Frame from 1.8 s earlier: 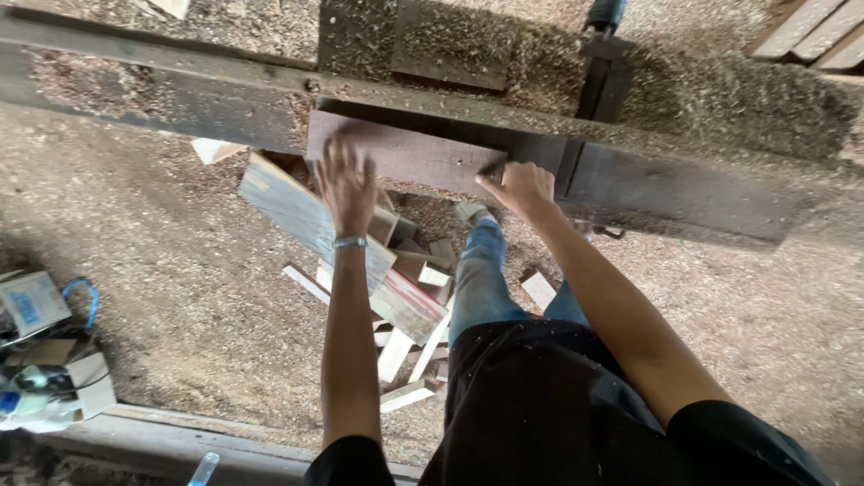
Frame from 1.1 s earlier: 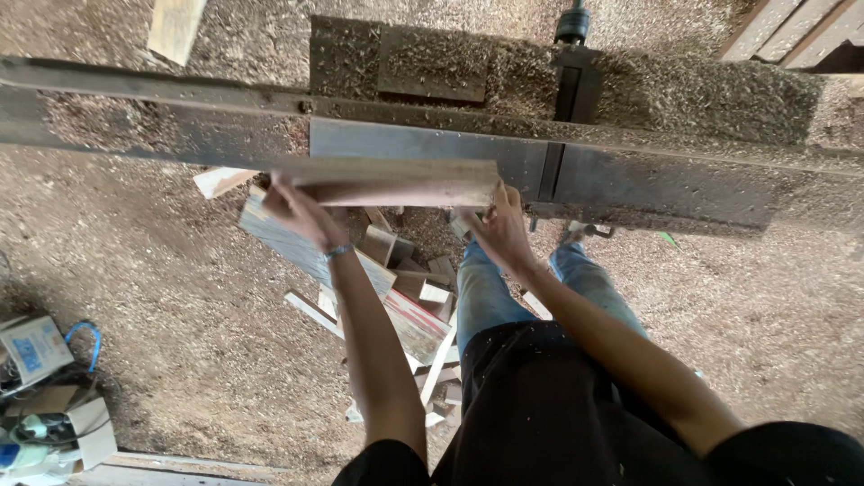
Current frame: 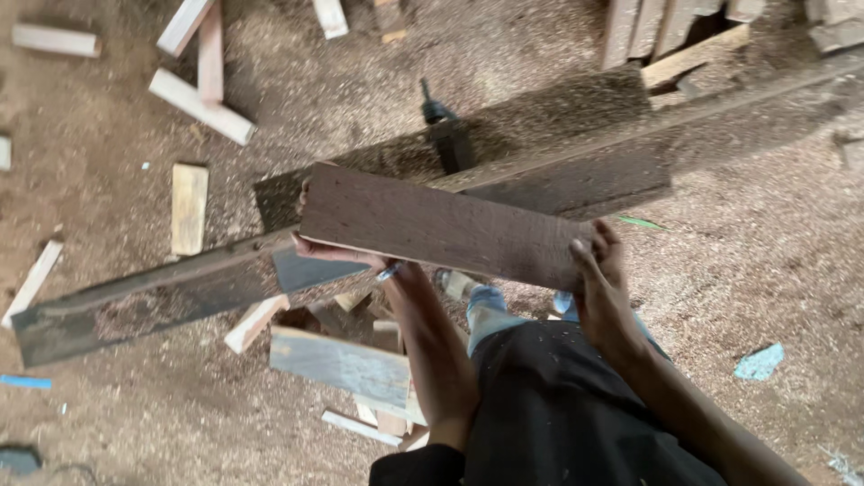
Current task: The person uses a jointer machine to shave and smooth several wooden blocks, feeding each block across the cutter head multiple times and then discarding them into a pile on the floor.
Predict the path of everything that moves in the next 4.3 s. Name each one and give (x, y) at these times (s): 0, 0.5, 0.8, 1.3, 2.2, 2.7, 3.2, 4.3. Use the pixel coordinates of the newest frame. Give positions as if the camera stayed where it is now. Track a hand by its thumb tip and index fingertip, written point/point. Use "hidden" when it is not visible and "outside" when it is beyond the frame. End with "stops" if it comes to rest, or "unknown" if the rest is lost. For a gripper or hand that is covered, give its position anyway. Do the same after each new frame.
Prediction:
reddish-brown board with a dark end: (445, 227) (463, 180) (469, 178) (507, 163) (453, 381) (573, 476) (544, 327) (494, 306)
left hand: (299, 234)/(308, 203) (402, 189)/(428, 101) (577, 239)/(628, 95) (554, 197)/(626, 79) outside/(449, 477) outside (527, 403)/(502, 400) (633, 440)/(615, 420)
right hand: (573, 252)/(595, 225) (633, 213)/(635, 181) (682, 197)/(662, 158) (712, 192)/(699, 164) (635, 264)/(610, 258) (541, 316)/(532, 312) (642, 228)/(655, 207) (621, 295)/(610, 284)

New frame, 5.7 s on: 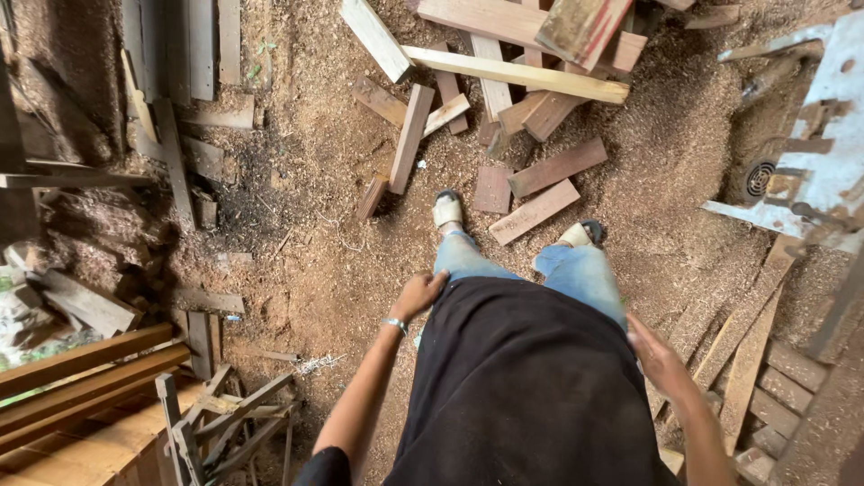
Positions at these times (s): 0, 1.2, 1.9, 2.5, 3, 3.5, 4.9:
long light-brown plank: (524, 111) (524, 111) (532, 76) (554, 151) (609, 168) (581, 118) (581, 118)
dark weathered square wood block: (510, 144) (510, 144) (510, 144) (510, 144) (510, 144) (513, 83) (450, 141)
left hand: (446, 270)/(439, 274) (514, 179)/(505, 179) (478, 155)/(471, 167) (529, 239)/(529, 225) (629, 204)/(622, 190) (484, 107)/(466, 104) (442, 174)/(426, 162)
right hand: (626, 345)/(611, 325) (615, 367)/(654, 333) (584, 351)/(615, 324) (586, 343)/(613, 325) (584, 338)/(612, 322) (602, 335)/(629, 320) (578, 281)/(598, 267)

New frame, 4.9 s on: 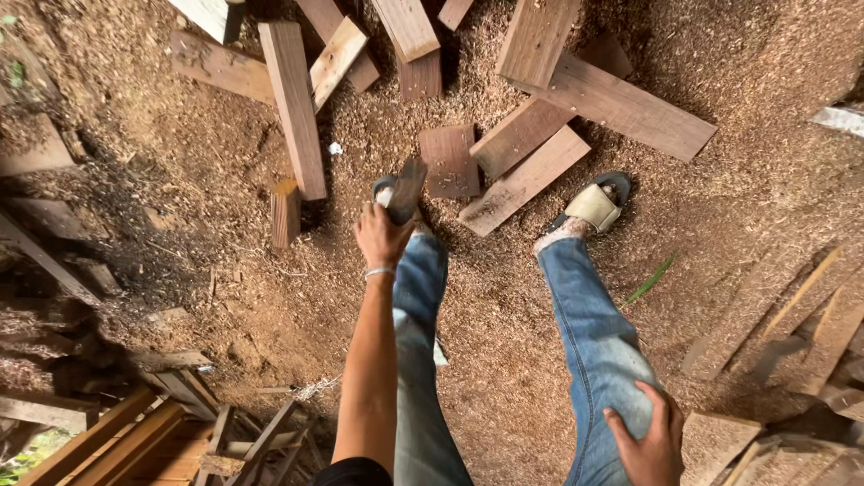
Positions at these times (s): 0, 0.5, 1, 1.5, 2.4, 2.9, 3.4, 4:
dark weathered square wood block: (406, 189) (335, 100) (368, 179) stops
reddish square wood block: (450, 161) (450, 161) (442, 135) (449, 144) (430, 395) (344, 132) (413, 193) (413, 193)
short brown block with a yellow end: (420, 74) (420, 74) (420, 74) (420, 74) (420, 74) (420, 74) (441, 3) (458, 283)
left hand: (412, 221)/(384, 208) (358, 139)/(343, 137) (423, 112)/(413, 121) (453, 129)/(423, 129) (410, 438)/(424, 433) (322, 159)/(311, 136) (462, 20)/outside (414, 262)/(455, 272)

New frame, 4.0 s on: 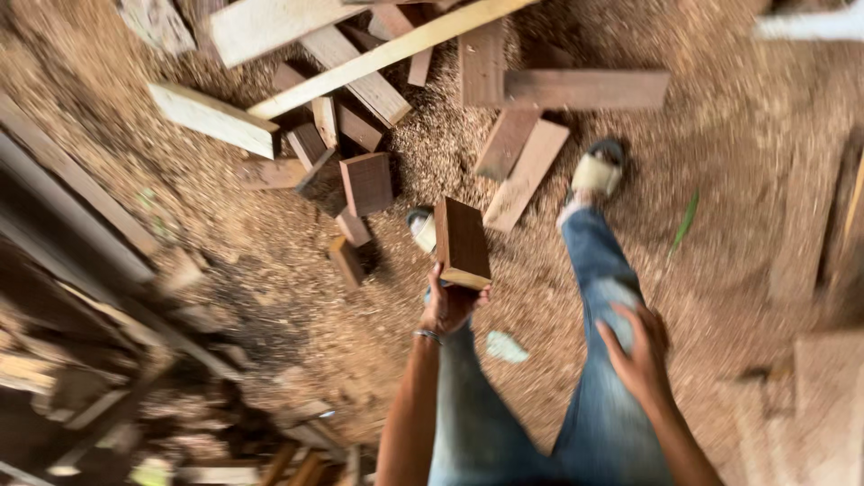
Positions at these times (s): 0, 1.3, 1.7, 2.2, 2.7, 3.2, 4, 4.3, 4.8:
short brown block with a yellow end: (462, 243) outside outside outside outside outside outside outside outside
left hand: (433, 257)/(474, 264) outside outside outside outside outside outside outside outside
right hand: (601, 326)/(613, 308) outside outside outside outside outside outside outside outside

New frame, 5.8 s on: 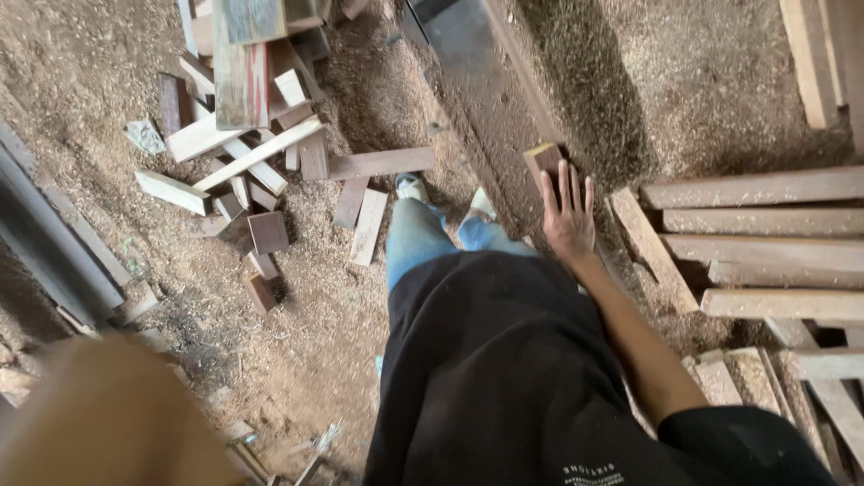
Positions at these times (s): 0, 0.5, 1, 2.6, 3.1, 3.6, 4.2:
short brown block with a yellow end: (548, 171) (554, 153) (547, 122) outside (501, 38) (536, 200) (522, 173)
left hand: (318, 225)/(299, 210) (562, 172)/(536, 144) (555, 142)/(529, 115) (407, 174)/(406, 166) (466, 152)/(459, 132) (534, 219)/(524, 170) (534, 207)/(500, 128)
right hand: (550, 204)/(546, 173) (543, 189)/(552, 158) (542, 156)/(550, 123) outside (519, 57)/(512, 18) (536, 249)/(542, 236) (534, 210)/(523, 212)

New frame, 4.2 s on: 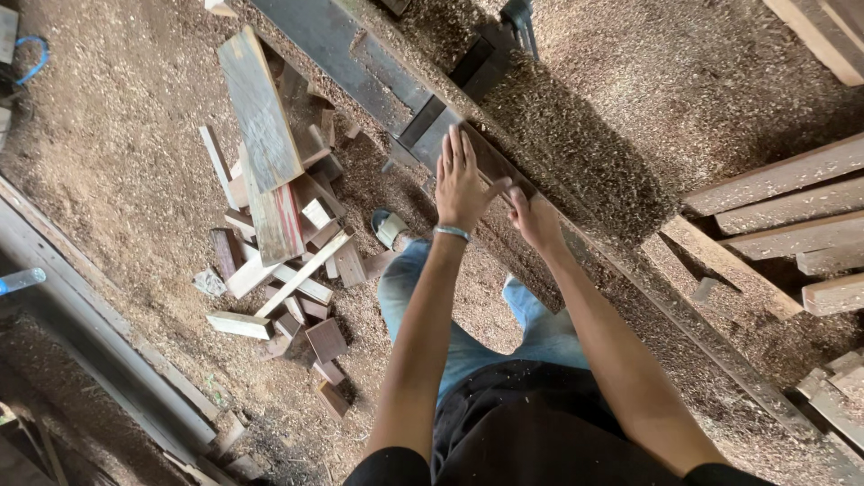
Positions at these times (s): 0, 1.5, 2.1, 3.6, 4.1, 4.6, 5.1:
short brown block with a yellow end: (493, 162) (424, 33) (461, 65) (456, 51) (456, 52) (471, 122) (567, 271)
left hand: (511, 184)/(457, 128) (436, 36)/(394, 0) (484, 78)/(432, 34) (458, 41)/(434, 42) (384, 169)/(373, 160) (421, 216)/(424, 205) (514, 234)/(515, 217)
right hand: (516, 190)/(513, 202) (440, 47)/(441, 75) (486, 94)/(483, 121) (460, 56)/(465, 83) (465, 76)/(473, 24) (504, 114)/(499, 126) (611, 289)/(576, 299)

